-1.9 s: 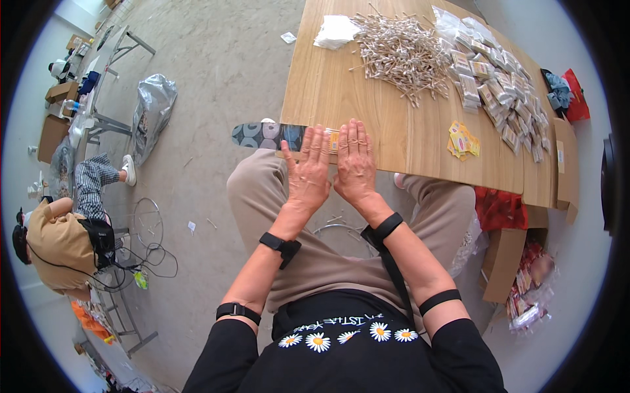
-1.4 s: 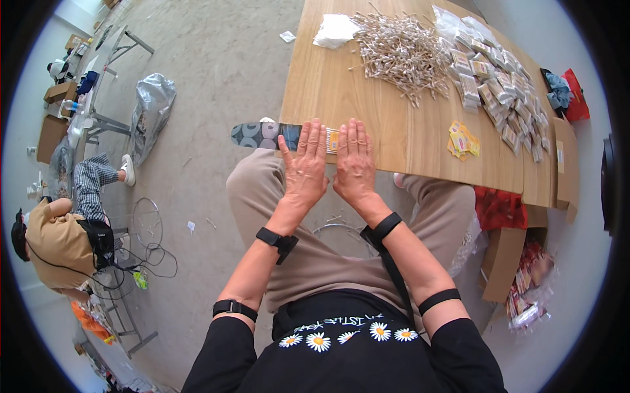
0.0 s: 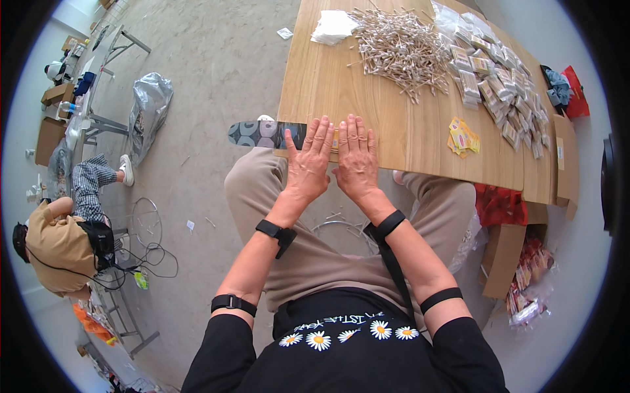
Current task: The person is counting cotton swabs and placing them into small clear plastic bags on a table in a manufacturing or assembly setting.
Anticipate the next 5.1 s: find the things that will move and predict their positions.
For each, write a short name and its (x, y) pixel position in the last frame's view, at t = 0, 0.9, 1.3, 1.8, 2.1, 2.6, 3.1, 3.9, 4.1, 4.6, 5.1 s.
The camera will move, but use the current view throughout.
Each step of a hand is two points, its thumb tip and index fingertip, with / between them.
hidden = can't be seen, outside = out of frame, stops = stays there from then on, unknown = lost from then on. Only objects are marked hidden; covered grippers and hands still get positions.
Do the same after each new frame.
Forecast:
bundle of cotton swabs with yellow label: (336, 139) (338, 141) (338, 139) (341, 140) (339, 141) (335, 139) (339, 141) (337, 141) (335, 141) (330, 150) (329, 146)
small clear plastic bag: hidden hidden hidden hidden hidden hidden hidden hidden hidden (333, 25) (306, 64)
left hand: (324, 172)/(329, 124) (328, 168)/(334, 129) (330, 172)/(332, 128) (329, 169)/(332, 128) (330, 170)/(333, 129) (327, 174)/(322, 125) (286, 140)/(277, 130) (258, 137)/(255, 137) (272, 110)/(270, 108) (324, 40)/(328, 29) (295, 80)/(300, 76)
right hand: (336, 168)/(344, 124) (337, 168)/(344, 125) (338, 170)/(344, 126) (339, 169)/(351, 125) (339, 171)/(345, 128) (335, 171)/(339, 127) (337, 173)/(343, 127) (336, 172)/(341, 126) (334, 171)/(340, 127) (334, 166)/(334, 136) (334, 164)/(335, 132)

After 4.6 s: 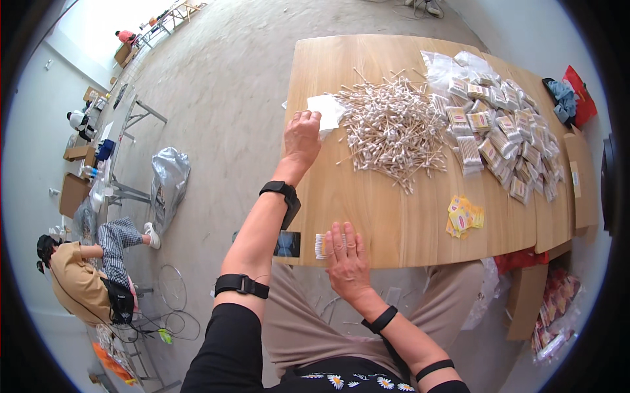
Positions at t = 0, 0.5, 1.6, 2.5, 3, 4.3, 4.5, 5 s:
bundle of cotton swabs with yellow label: (328, 247) (327, 242) (334, 233) stops
small clear plastic bag: (321, 111) (295, 167) (281, 219) (320, 239) (318, 243) (223, 226) stops
left hand: (315, 129)/(317, 117) (286, 184)/(290, 180) (287, 224)/(283, 221) (316, 240)/(307, 234) (319, 248)/(313, 248) (230, 223)/(225, 233) (231, 218)/(227, 228) (228, 217)/(225, 229)
right hand: (334, 260)/(330, 233) (334, 257)/(332, 229) (339, 257)/(336, 222) (320, 262)/(336, 222) (321, 261)/(335, 222) stops

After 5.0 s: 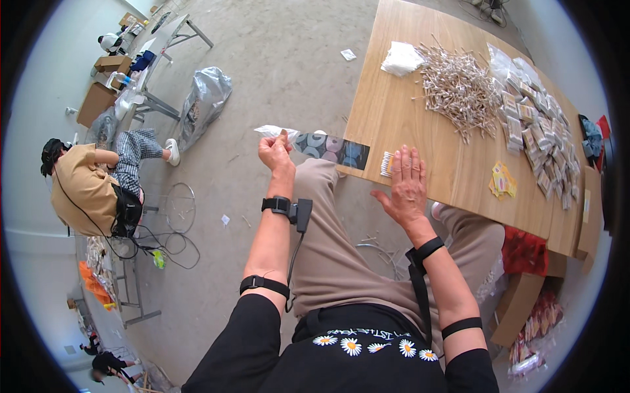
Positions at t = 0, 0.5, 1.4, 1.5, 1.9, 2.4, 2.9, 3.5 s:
bundle of cotton swabs with yellow label: (393, 165) (392, 165) (392, 165) (392, 165) (392, 165) (388, 165) (368, 160) (370, 159)
small clear plastic bag: (276, 132) (280, 132) (313, 143) (315, 143) (316, 145) (316, 146) hidden hidden
left hand: (283, 128)/(276, 139) (289, 128)/(282, 139) (329, 145)/(316, 143) (332, 144)/(319, 142) (333, 147)/(322, 149) (329, 154)/(321, 156) (342, 153)/(334, 146) (339, 150)/(334, 143)

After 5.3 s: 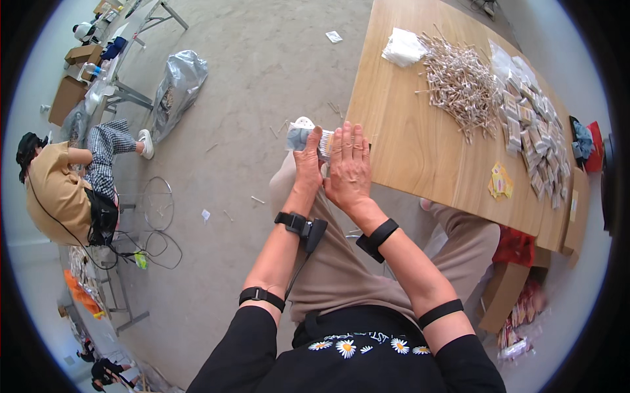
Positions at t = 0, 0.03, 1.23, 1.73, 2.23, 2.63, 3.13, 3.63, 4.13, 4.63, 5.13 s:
right hand: (330, 172)/(342, 129) (330, 172)/(341, 129) (330, 180)/(350, 136) (331, 179)/(351, 136) (330, 181)/(347, 137) (334, 184)/(364, 139) (331, 182)/(363, 139) (331, 180)/(362, 139) (333, 179)/(361, 139) (336, 175)/(358, 138) (337, 172)/(356, 138)

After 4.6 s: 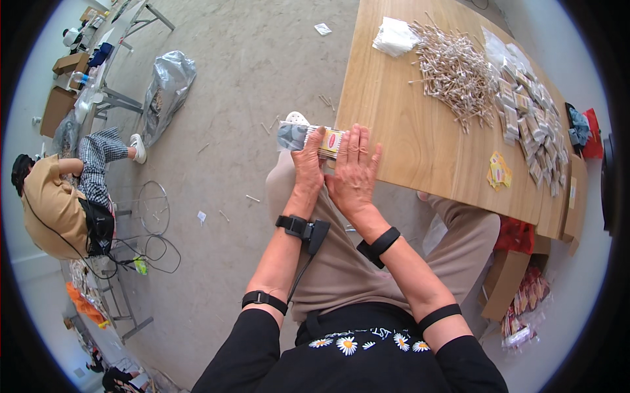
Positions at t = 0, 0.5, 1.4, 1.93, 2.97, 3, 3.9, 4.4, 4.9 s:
wooden cotton swab: hidden hidden hidden hidden hidden hidden hidden (436, 142) (409, 142)
left hand: (321, 129)/(314, 129) (320, 129)/(314, 129) (311, 130)/(311, 135) (325, 177)/(321, 181) (401, 191)/(402, 152) (401, 191)/(402, 152) unknown
right hand: (330, 171)/(350, 132) (331, 168)/(349, 132) (329, 168)/(345, 131) (392, 99)/(410, 79) (428, 136)/(427, 133) (431, 134)/(430, 131) (450, 136)/(450, 132) (441, 145)/(441, 142) (418, 150)/(420, 146)

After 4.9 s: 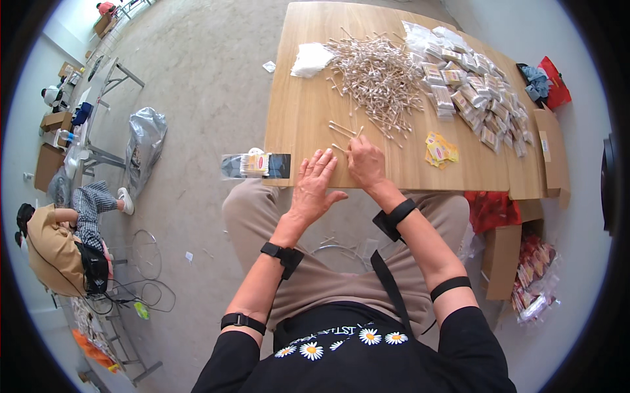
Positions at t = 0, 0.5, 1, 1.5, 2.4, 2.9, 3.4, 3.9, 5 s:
wooden cotton swab: (343, 128) (343, 128) (343, 128) (340, 127) (344, 145) hidden hidden hidden hidden
wooden cotton swab: (342, 133) (342, 133) (331, 144) hidden hidden hidden hidden hidden hidden
left hand: (343, 196)/(334, 159) (350, 200)/(343, 154) (343, 202)/(334, 158) (348, 202)/(337, 150) (350, 199)/(340, 145) stops
right hand: (353, 154)/(353, 150) (374, 140)/(377, 137) (347, 150)/(345, 145) (351, 140)/(351, 135) (351, 149)/(351, 148) (350, 112)/(358, 105) (364, 137)/(362, 130) (355, 146)/(354, 142) (377, 136)/(380, 137)

